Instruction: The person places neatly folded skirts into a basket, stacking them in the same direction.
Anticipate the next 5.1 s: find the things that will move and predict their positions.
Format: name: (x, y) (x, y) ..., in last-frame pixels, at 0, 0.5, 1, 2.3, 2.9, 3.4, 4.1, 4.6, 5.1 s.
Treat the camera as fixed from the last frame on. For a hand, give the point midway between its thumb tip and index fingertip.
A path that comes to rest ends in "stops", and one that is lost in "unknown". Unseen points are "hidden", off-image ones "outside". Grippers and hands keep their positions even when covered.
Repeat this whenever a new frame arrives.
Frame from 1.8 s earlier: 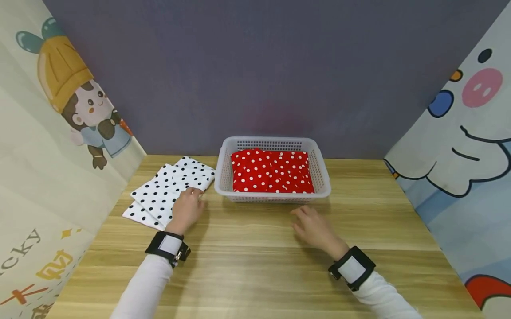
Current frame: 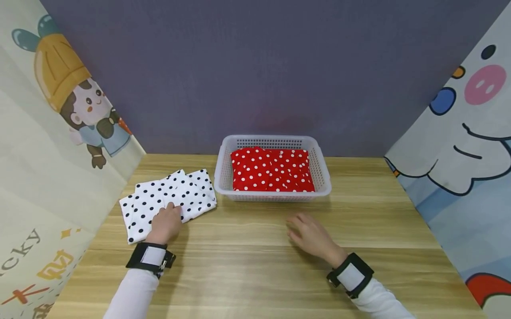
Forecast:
folded white skirt with black polka dots: (168, 203) (169, 213) (171, 225) (202, 243) (230, 244) (250, 245) (273, 242) (277, 240) (277, 240)
left hand: (177, 217) (175, 229) (174, 244) (205, 265) (235, 269) (222, 256) (237, 256) (241, 254) (243, 241)
right hand: (290, 228) (288, 229) (285, 230) (249, 243) (258, 250) (280, 253) (303, 250) (306, 247) (306, 239)

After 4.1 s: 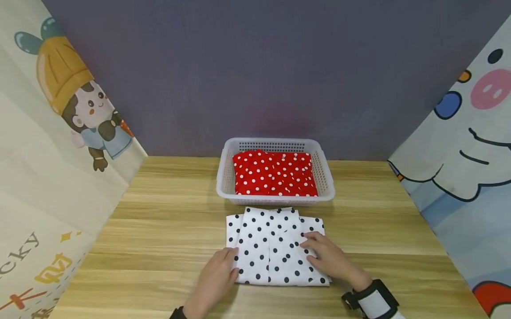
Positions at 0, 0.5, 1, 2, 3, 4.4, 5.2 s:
left hand: (239, 261) (243, 259) (245, 246) (241, 237) (239, 237) (241, 244) (237, 236)
right hand: (306, 255) (309, 253) (310, 244) (324, 238) (321, 240) (323, 239) (326, 235)

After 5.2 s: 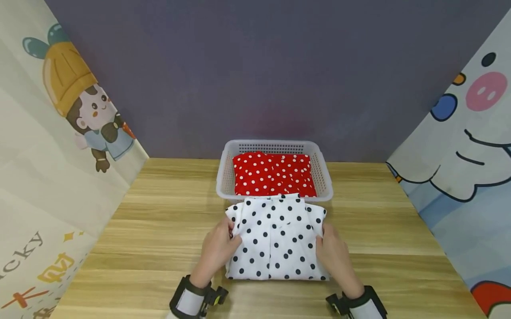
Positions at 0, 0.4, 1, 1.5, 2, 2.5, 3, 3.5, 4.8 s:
folded white skirt with black polka dots: (276, 238) (276, 221) (278, 197) (277, 177) (278, 168) (276, 164) (274, 166) (273, 169) (273, 172)
left hand: (236, 235) (238, 218) (240, 191) (241, 170) (243, 163) (243, 159) (245, 160) (246, 163) (244, 167)
right hand: (324, 234) (323, 218) (322, 192) (320, 170) (319, 159) (317, 155) (311, 155) (307, 158) (304, 176)

